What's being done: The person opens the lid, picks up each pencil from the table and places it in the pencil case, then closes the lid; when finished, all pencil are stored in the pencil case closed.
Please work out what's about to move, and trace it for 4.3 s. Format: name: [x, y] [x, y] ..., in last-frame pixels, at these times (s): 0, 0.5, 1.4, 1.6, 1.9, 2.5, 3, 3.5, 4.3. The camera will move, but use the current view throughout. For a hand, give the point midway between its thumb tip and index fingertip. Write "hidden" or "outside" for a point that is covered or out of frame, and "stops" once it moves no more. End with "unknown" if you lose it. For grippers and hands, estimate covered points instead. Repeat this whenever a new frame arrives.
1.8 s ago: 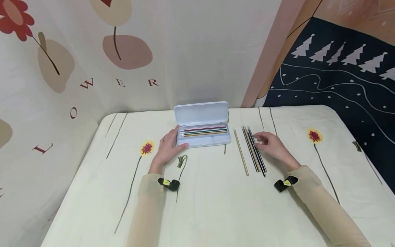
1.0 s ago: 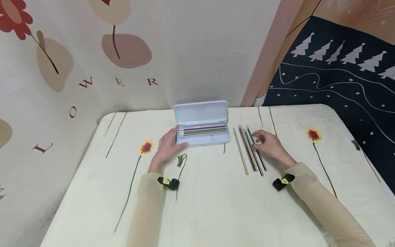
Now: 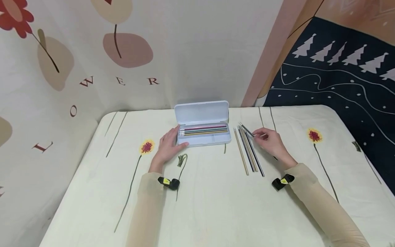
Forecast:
dark green striped pencil: [259, 142] [253, 139] [231, 132] [225, 133] [220, 131] [209, 130] [204, 131] stops
right hand: [250, 136] [245, 135] [225, 131] [221, 131] [216, 131] [203, 130] [195, 131] [196, 133] [201, 131]

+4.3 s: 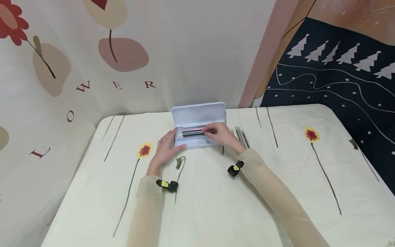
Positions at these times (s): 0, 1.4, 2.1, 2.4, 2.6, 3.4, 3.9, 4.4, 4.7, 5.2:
dark blue striped pencil: [252, 153] [252, 153] [252, 153] [252, 153] [252, 153] [251, 152] [256, 149] [257, 146] stops
right hand: [199, 133] [225, 134] [238, 134] [242, 135] [244, 137] [243, 144] [245, 141] stops

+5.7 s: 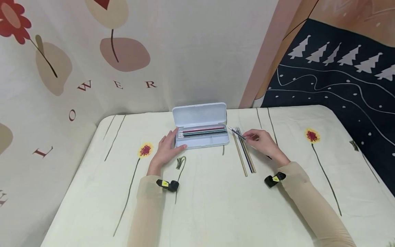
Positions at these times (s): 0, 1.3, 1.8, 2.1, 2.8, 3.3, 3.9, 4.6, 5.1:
dark blue striped pencil: [250, 143] [228, 135] [220, 133] [213, 133] [202, 132] stops
right hand: [240, 138] [221, 133] [212, 131] [206, 131] [192, 132] [191, 133] [196, 133] [209, 134] [221, 134]

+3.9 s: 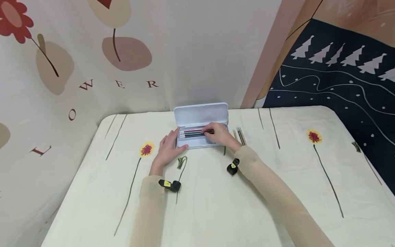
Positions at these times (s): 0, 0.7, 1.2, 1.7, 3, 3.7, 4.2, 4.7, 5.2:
yellow striped pencil: [249, 151] [249, 151] [249, 151] [249, 151] [249, 151] [247, 151] [249, 148] [249, 143] [248, 141]
right hand: [198, 133] [211, 134] [222, 134] [232, 136] [242, 140] [238, 141] stops

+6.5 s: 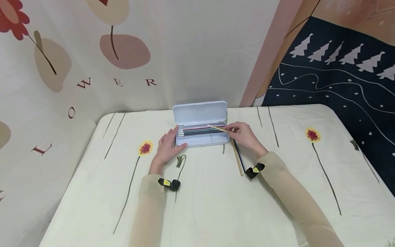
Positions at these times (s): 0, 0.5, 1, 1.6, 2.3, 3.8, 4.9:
yellow striped pencil: [228, 132] [219, 130] [207, 127] [202, 128] stops
right hand: [221, 131] [210, 128] [201, 127] [192, 128] [191, 130] [214, 127] [230, 136]

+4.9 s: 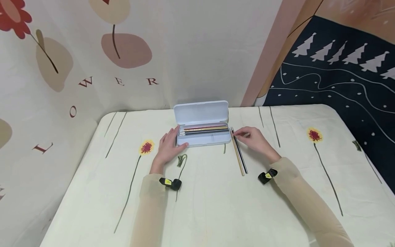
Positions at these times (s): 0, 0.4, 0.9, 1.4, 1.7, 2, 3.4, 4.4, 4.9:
dark blue striped pencil: [239, 150] [239, 150] [239, 150] [243, 150] [244, 147] [247, 145] [242, 137] [226, 130] [216, 130]
right hand: [231, 136] [235, 139] [233, 141] [234, 142] [236, 140] [238, 140] [236, 135] [221, 129] [211, 130]

